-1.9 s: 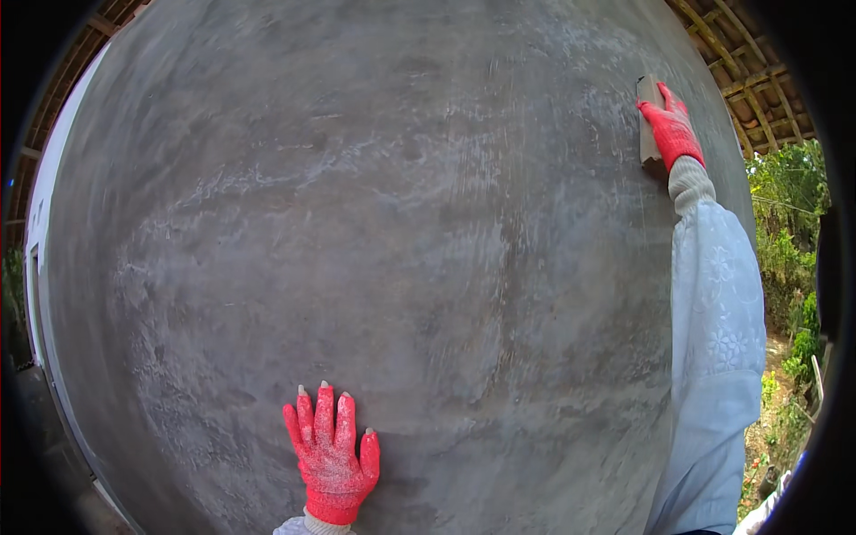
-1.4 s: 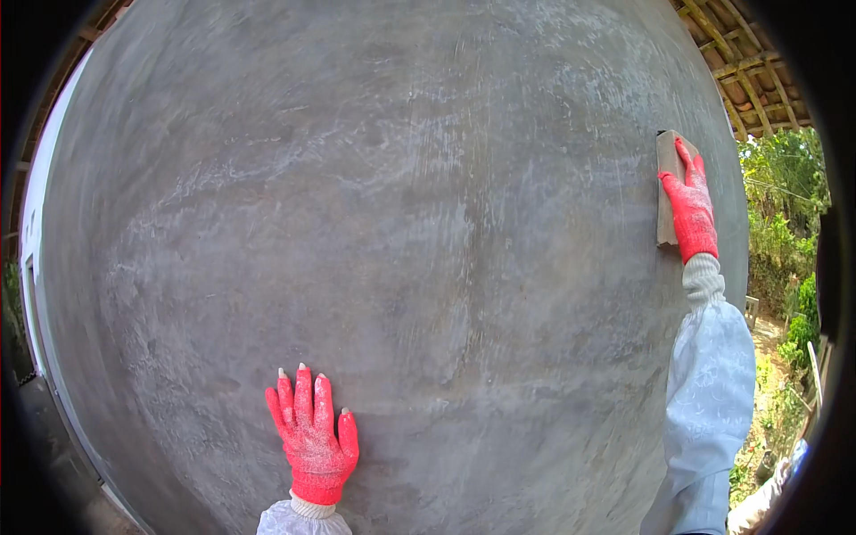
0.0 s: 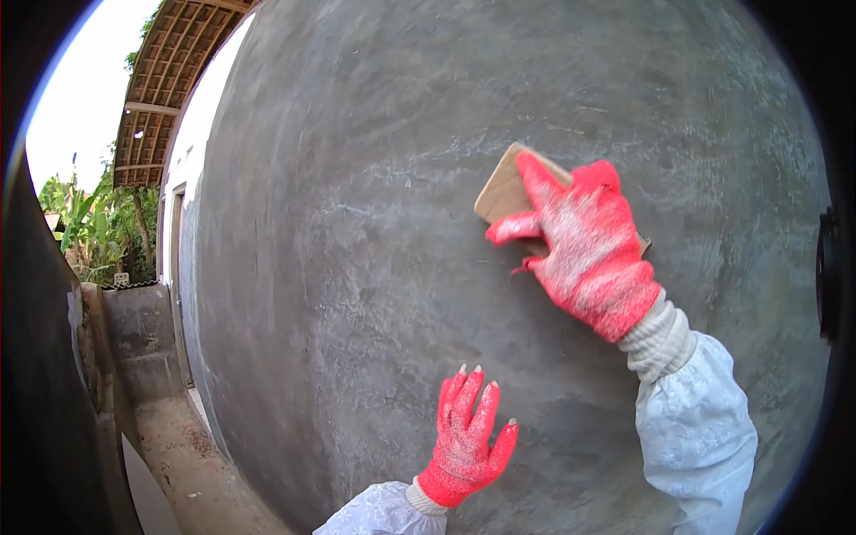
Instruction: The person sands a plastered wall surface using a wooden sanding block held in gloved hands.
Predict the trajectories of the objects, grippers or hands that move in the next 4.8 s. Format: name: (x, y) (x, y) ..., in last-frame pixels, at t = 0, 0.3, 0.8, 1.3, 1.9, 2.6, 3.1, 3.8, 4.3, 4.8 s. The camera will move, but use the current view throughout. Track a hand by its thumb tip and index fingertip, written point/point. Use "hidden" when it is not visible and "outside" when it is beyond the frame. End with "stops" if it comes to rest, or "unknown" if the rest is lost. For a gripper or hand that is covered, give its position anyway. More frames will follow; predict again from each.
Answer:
wooden sanding block: (542, 210) (459, 263) (378, 204) (373, 197) (376, 118) (468, 252) (462, 275) (523, 182) (558, 223) (638, 252)
left hand: (504, 424)/(492, 382) (487, 408)/(454, 357) (414, 236)/(378, 196) (394, 236)/(377, 188) (401, 144)/(377, 103) (467, 316)/(482, 266) (458, 331)/(472, 284) (514, 277)/(531, 215) (553, 290)/(570, 232) (623, 317)/(652, 264)
right hand: (534, 256)/(513, 196) (451, 329)/(448, 249) (503, 314)/(462, 298) (603, 301)/(582, 303) (612, 294)/(588, 296) (684, 381)/(674, 378) (704, 418)/(701, 412) (682, 421)/(673, 420) (672, 426)/(662, 413) (631, 495)/(612, 479)

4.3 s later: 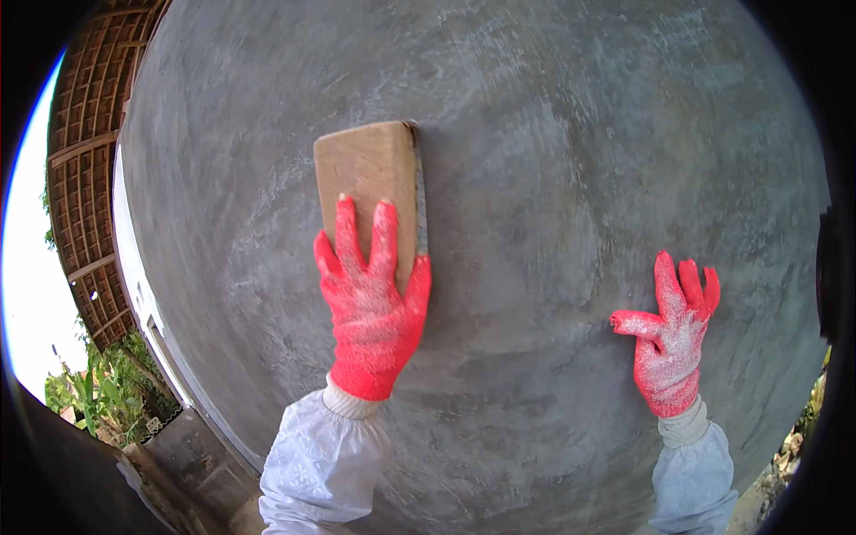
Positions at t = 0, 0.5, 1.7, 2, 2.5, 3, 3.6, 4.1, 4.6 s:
wooden sanding block: (370, 203) (466, 178) (525, 176) (604, 50) (663, 55) (695, 41) (765, 90) (789, 130) (801, 194)
left hand: (413, 262)/(380, 206) (498, 250)/(485, 182) (403, 367)/(350, 327) (441, 339)/(409, 292) (489, 301)/(480, 251) (486, 302)/(475, 253) (477, 299)/(474, 248) (478, 298)/(475, 251) (467, 315)/(469, 274)
right hand: (643, 325)/(621, 319) (633, 415)/(597, 409) (518, 201)/(490, 130) (580, 41)/outside (642, 52)/outside (675, 27)/outside (749, 87)/(740, 37) unknown

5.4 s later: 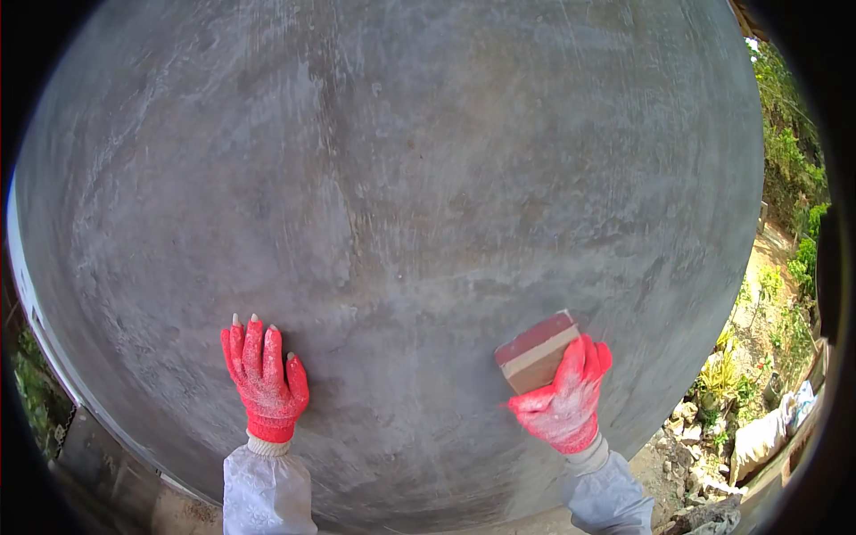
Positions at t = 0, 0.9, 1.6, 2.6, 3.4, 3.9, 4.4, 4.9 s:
wooden sanding block: (539, 358) (463, 393) (430, 268) (261, 301) (210, 264) (186, 229) (156, 207) (129, 238)
left hand: (279, 358)/(265, 329) (275, 371)/(253, 343) (283, 375)/(253, 345) (274, 422)/(233, 397) (325, 433)/(275, 407) (265, 278)/(190, 258) (203, 234)/(146, 199) (168, 264)/(120, 237)
right hand: (532, 379)/(544, 338) (463, 403)/(460, 375) (417, 323)/(427, 247) (287, 341)/(257, 263) (215, 304)/(183, 251) (184, 260)/(162, 235) (342, 287)/(318, 300) (375, 301)/(359, 277)

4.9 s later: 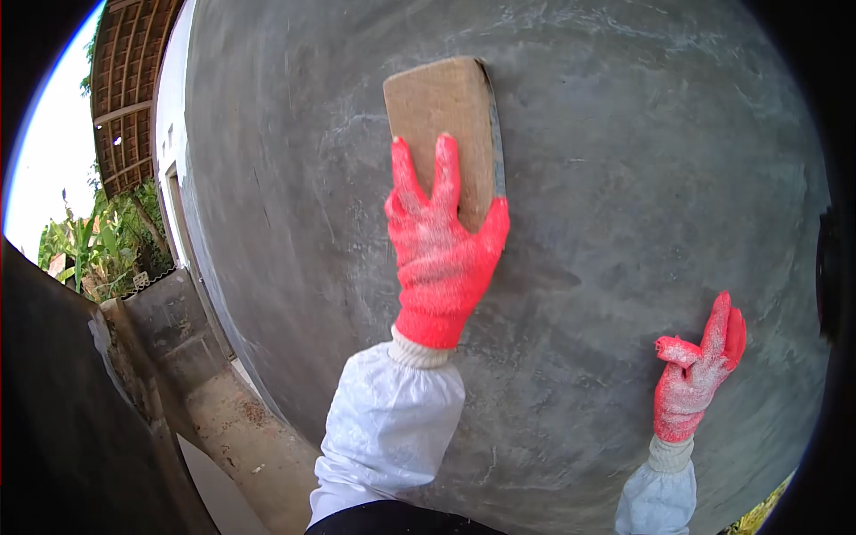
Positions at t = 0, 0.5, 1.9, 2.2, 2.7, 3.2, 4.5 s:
wooden sanding block: (445, 147) (430, 151) (389, 214) (427, 324) (494, 294) (587, 273) (675, 220)
left hand: (488, 205)/(438, 139) (469, 203)/(416, 137) (429, 277)/(383, 227) (461, 364)/(427, 328) (517, 346)/(497, 301) (596, 338)/(604, 287) (586, 391)/(594, 341)
right hand: (673, 344)/(680, 319) (671, 349)/(672, 325) (684, 350)/(675, 328) (671, 359)/(675, 323) (665, 445)/(654, 441) (625, 478)/(610, 467) (641, 281)/(699, 214)

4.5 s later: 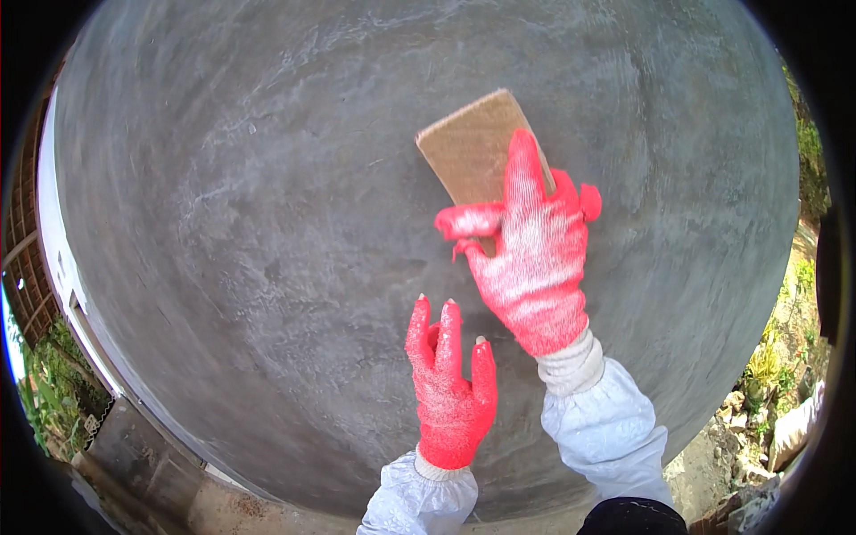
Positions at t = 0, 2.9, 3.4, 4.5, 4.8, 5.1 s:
wooden sanding block: (490, 171) (739, 254) (739, 250) (714, 273) (769, 198) (664, 239)
left hand: (481, 350)/(460, 307) (443, 306)/(414, 270) (408, 321)/(389, 283) (408, 313)/(390, 271) (420, 307)/(405, 264) unknown
right hand: (483, 236)/(510, 155) (743, 236)/(765, 216) (724, 248)/(753, 223) (688, 301)/(718, 263) (755, 190)/(776, 171) (661, 275)/(662, 215)

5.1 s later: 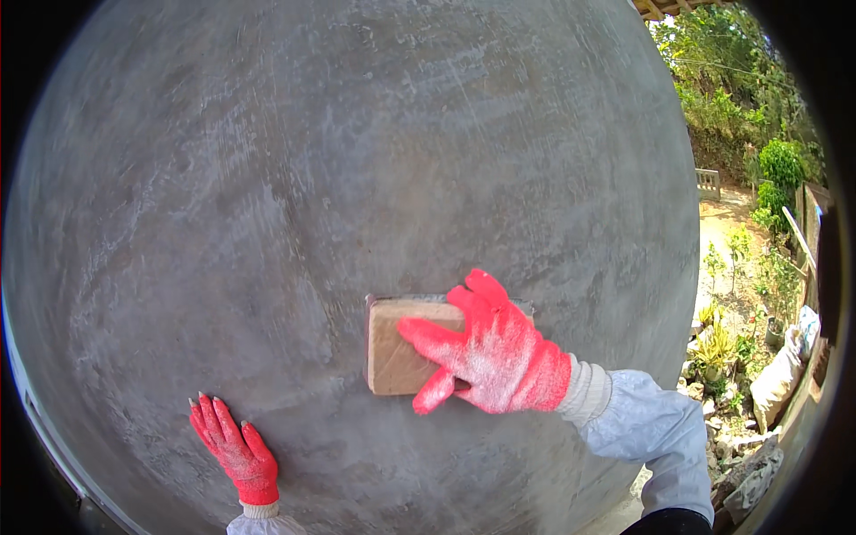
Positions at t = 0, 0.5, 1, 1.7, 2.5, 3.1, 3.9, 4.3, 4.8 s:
wooden sanding block: (435, 345) (452, 242) (376, 156) (463, 13) (347, 83) (593, 183) (439, 430) (457, 454) (557, 438)
right hand: (447, 377)/(415, 325) (477, 292)/(451, 219) (401, 216)/(366, 134) (444, 7)/outside (307, 83)/(267, 44) (567, 171)/(599, 115) (440, 461)/(441, 422) (452, 484)/(466, 454) (527, 462)/(550, 433)

